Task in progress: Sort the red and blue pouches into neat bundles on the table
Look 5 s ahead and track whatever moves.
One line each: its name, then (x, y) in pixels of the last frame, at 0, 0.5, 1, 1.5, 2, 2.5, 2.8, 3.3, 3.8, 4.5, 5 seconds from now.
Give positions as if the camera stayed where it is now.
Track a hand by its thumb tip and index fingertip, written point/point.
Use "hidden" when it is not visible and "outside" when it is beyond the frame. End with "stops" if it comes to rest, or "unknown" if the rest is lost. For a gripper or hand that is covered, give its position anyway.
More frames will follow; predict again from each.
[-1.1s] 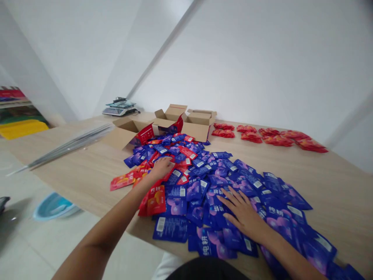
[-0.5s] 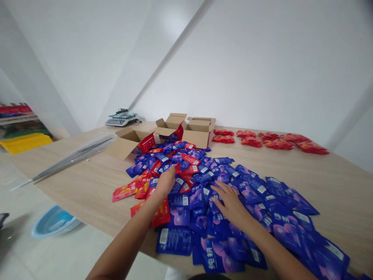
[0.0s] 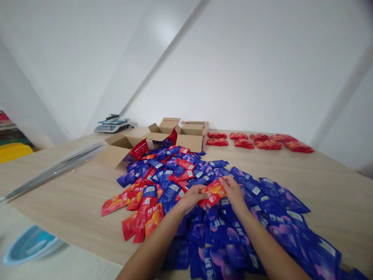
bundle of red pouches: (213, 193) (217, 196) (230, 187) (233, 184) (230, 185) (224, 187) (221, 190) (227, 186) (228, 186) (230, 184) (223, 189)
red pouch: (185, 164) (185, 164) (188, 162) (212, 172) (226, 181) hidden hidden hidden hidden hidden hidden
red pouch: hidden hidden hidden (190, 162) (190, 162) (190, 162) (190, 162) (189, 163) (222, 166) (233, 182) hidden
left hand: (211, 192)/(209, 194) (205, 178)/(206, 173) (193, 170)/(196, 168) (210, 171)/(205, 171) (225, 185)/(228, 193) (224, 170)/(225, 174) (206, 161)/(206, 157) (193, 169)/(197, 164) (222, 170)/(216, 166) (229, 181)/(223, 175) (220, 163)/(224, 170)
right hand: (218, 179)/(219, 182) (218, 192)/(214, 193) (231, 184)/(228, 182) (237, 180)/(236, 177) (237, 181)/(234, 178) (228, 185)/(223, 184) (225, 189)/(220, 186) (231, 182)/(225, 179) (238, 179)/(229, 177) (232, 183)/(230, 177) (225, 192)/(222, 181)

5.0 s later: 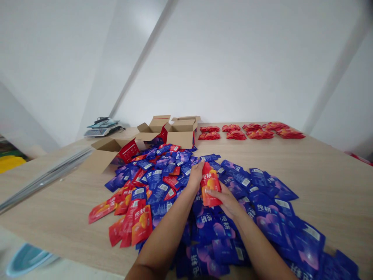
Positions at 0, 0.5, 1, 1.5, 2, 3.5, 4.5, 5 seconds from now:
bundle of red pouches: (210, 186) (216, 181) (220, 181) (215, 191) (211, 188) (218, 184) (217, 185) (214, 190)
red pouch: hidden hidden hidden hidden hidden hidden (193, 165) (211, 180)
left hand: (205, 159)/(210, 167) (178, 172)/(182, 168) (217, 187)/(224, 187) (214, 175)/(218, 179) (213, 170)/(213, 165) (183, 176)/(187, 168) (190, 159)/(190, 160) (220, 167)/(218, 171)
right hand: (208, 191)/(207, 178) (216, 181)/(213, 178) (226, 175)/(215, 174) (214, 191)/(211, 184) (213, 182)/(209, 181) (220, 178)/(218, 176) (216, 180)/(217, 176) unknown

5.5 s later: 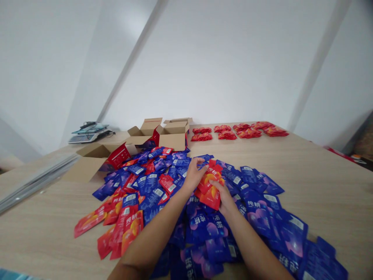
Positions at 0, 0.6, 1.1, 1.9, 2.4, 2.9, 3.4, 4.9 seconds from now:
red pouch: hidden hidden hidden hidden (199, 178) (208, 185) hidden hidden
left hand: (208, 167)/(206, 164) (175, 177)/(168, 177) (178, 182)/(175, 174) unknown

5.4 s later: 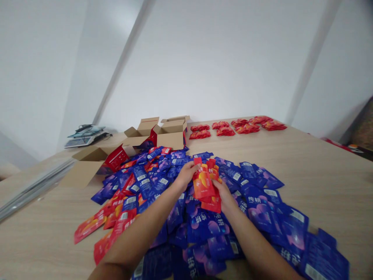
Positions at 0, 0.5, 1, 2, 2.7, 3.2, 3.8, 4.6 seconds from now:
bundle of red pouches: (211, 189) (213, 183) (211, 182) (202, 182) (205, 179) stops
red pouch: (202, 180) (215, 177) hidden hidden hidden hidden hidden hidden
left hand: (200, 164)/(201, 167) (208, 167)/(208, 169) (207, 175)/(209, 174) (191, 176)/(187, 170) (190, 176)/(188, 172) (193, 176)/(194, 173) (193, 177)/(188, 172) (197, 179)/(191, 172)
right hand: (210, 177)/(208, 174) (214, 175)/(213, 171) (214, 173)/(213, 169) (207, 180)/(207, 176) (215, 175)/(213, 174) (216, 175)/(215, 173) (219, 174)/(217, 172) (221, 173)/(217, 170)

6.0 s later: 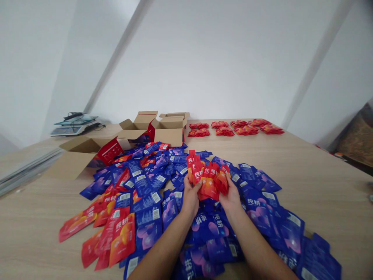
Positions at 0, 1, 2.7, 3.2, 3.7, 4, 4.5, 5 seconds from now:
bundle of red pouches: (208, 177) (212, 177) (217, 179) (214, 183) (214, 180) (213, 182) (223, 164) (230, 139)
red pouch: hidden hidden hidden (199, 167) (212, 179) hidden hidden hidden
left hand: (202, 180)/(193, 172) (209, 184)/(198, 171) unknown
right hand: (224, 173)/(219, 171) (216, 174)/(218, 168) (218, 175)/(215, 173) (213, 176)/(212, 172) (220, 173)/(214, 172) (219, 173)/(213, 170) (221, 161)/(223, 154) (228, 144)/(229, 137)

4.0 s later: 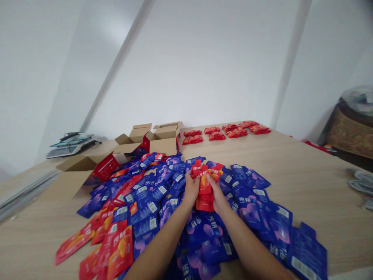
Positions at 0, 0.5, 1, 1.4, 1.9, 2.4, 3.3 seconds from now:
bundle of red pouches: (206, 185) (212, 167) (220, 143) (221, 151) stops
left hand: (199, 175)/(192, 170) (209, 170)/(209, 159) (218, 150)/(215, 138) (220, 159)/(217, 146) (222, 158)/(216, 146) stops
right hand: (208, 176)/(204, 173) (210, 164)/(212, 158) (218, 148)/(218, 142) (219, 153)/(222, 144) (220, 149)/(224, 141) (224, 148)/(223, 147) (225, 144)/(223, 145)

